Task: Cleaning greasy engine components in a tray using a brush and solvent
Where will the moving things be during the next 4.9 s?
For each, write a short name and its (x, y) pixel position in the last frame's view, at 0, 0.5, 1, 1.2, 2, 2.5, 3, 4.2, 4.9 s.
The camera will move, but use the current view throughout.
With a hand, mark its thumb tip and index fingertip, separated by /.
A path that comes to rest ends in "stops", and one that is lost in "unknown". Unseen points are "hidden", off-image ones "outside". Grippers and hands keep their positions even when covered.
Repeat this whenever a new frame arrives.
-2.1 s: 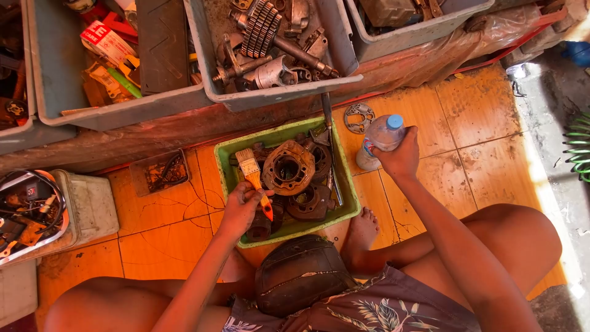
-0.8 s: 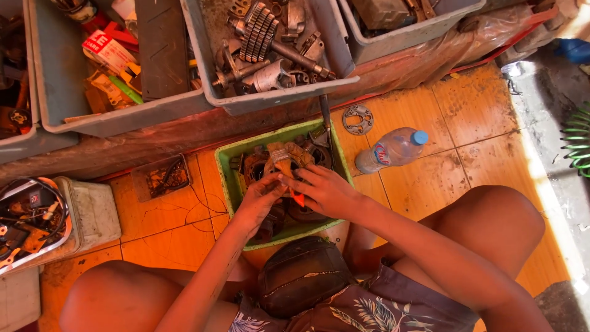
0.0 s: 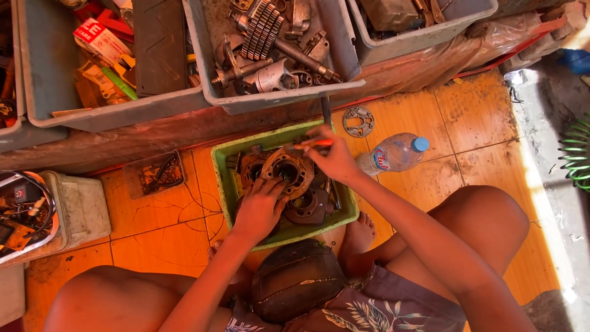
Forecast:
paintbrush with orange handle: (309, 145) (305, 144) (313, 144) (315, 145) (321, 147) (327, 147) (326, 147) (327, 138) (325, 144)
right hand: (307, 147)/(308, 136) (306, 141)/(303, 142) (309, 143)/(305, 144) (311, 142)/(309, 141) (318, 151)/(320, 153) (324, 154)/(319, 157) (323, 152)/(318, 153) (325, 139)/(322, 137) (324, 148)/(323, 144)

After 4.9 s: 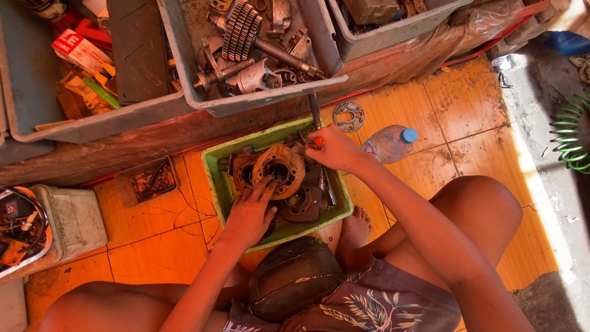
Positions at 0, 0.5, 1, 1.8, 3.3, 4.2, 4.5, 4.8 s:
paintbrush with orange handle: (311, 143) (310, 145) (309, 147) (312, 149) (309, 166) (302, 189) (298, 189) (299, 202)
right hand: (310, 146)/(310, 142) (307, 149)/(305, 143) (306, 150)/(306, 144) (311, 157)/(315, 159) (307, 168)/(305, 168) (312, 196)/(299, 194) (294, 192)/(297, 190) (292, 208)/(294, 210)

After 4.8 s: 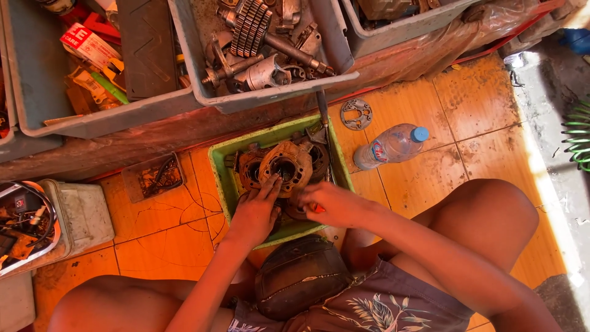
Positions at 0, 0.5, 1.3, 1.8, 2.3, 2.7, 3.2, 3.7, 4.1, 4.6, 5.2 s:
paintbrush with orange handle: (308, 203) (298, 212) (298, 211) (299, 215) (299, 206) (297, 206) (326, 153) (323, 146) (318, 149) stops
right hand: (302, 209)/(303, 211) (299, 221)/(299, 222) (300, 217)/(301, 218) (296, 219)/(300, 220) (301, 213)/(301, 212) (298, 212)/(297, 209) (323, 158)/(319, 156) (317, 140)/(317, 142) (312, 148)/(313, 145) (313, 146)/(312, 146) (313, 143)/(313, 144)

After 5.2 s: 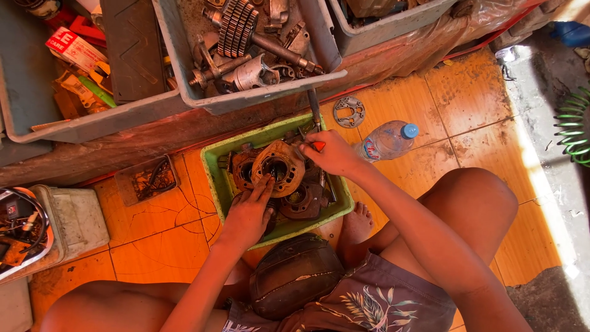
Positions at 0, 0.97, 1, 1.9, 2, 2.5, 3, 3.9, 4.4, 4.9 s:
paintbrush with orange handle: (307, 148) (311, 173) (307, 172) (286, 208) (289, 214) (277, 221) (282, 218) (292, 204) (291, 206) (305, 179)
left hand: (269, 209)/(274, 178) (264, 201)/(274, 177) (263, 200)/(274, 177) (248, 191)/(251, 178) (248, 192)/(250, 179) (247, 194)/(250, 180) (248, 195)/(249, 177) (249, 201)/(258, 180) (257, 190)/(250, 169) (269, 172)/(244, 167)
right hand: (306, 143)/(306, 143) (305, 180)/(305, 176) (306, 181)/(307, 177) (292, 219)/(283, 215) (293, 224)/(284, 220) (283, 234)/(275, 228) (289, 242)/(279, 227) (295, 218)/(292, 214) (286, 207)/(289, 207) (301, 183)/(300, 185)

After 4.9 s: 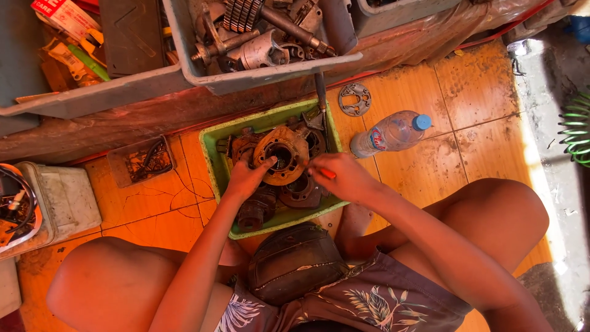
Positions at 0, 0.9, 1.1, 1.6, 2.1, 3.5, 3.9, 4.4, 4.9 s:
paintbrush with orange handle: (316, 168) (315, 163) (309, 183) (320, 162) (316, 167) (330, 159) (330, 155) (330, 156) (338, 165)
rusty engine cylinder block: (281, 157) (283, 155) (284, 156) (284, 155) (286, 157) (294, 173) (294, 175) (292, 179) (307, 191)
left hand: (278, 159)/(251, 153) (279, 159)/(257, 154) (272, 153)/(252, 152) (278, 158)/(257, 152) (277, 161)/(254, 154) (288, 174)/(280, 152) (285, 177)/(284, 154) (278, 182)/(279, 156) (294, 198)/(297, 158)
right hand: (313, 171)/(311, 174) (311, 169)/(311, 170) (306, 184)/(307, 187) (316, 166)/(319, 163) (315, 174)/(315, 172) (326, 166)/(324, 163) (323, 156)/(321, 155) (325, 158)/(323, 158) (334, 167)/(330, 166)

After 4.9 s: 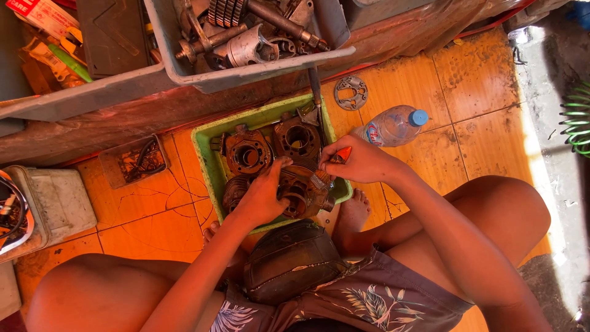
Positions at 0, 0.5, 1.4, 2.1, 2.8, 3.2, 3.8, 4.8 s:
paintbrush with orange handle: (331, 164) (322, 166) (315, 173) (326, 184) (325, 172) (327, 176) (317, 166) (318, 170)
rusty engine cylinder block: (300, 191) (294, 187) (290, 186) (289, 182) stops
left hand: (287, 199)/(289, 158) (278, 195)/(275, 153) (276, 191)/(270, 155) (278, 190)/(266, 152) (273, 193)/(263, 161) stops
right hand: (326, 167)/(322, 166) (317, 173)/(313, 173) (311, 178)/(314, 179) (323, 193)/(324, 196) (323, 179)/(320, 181) (322, 183)/(320, 184) (309, 168)/(309, 173) (315, 173)/(316, 177)

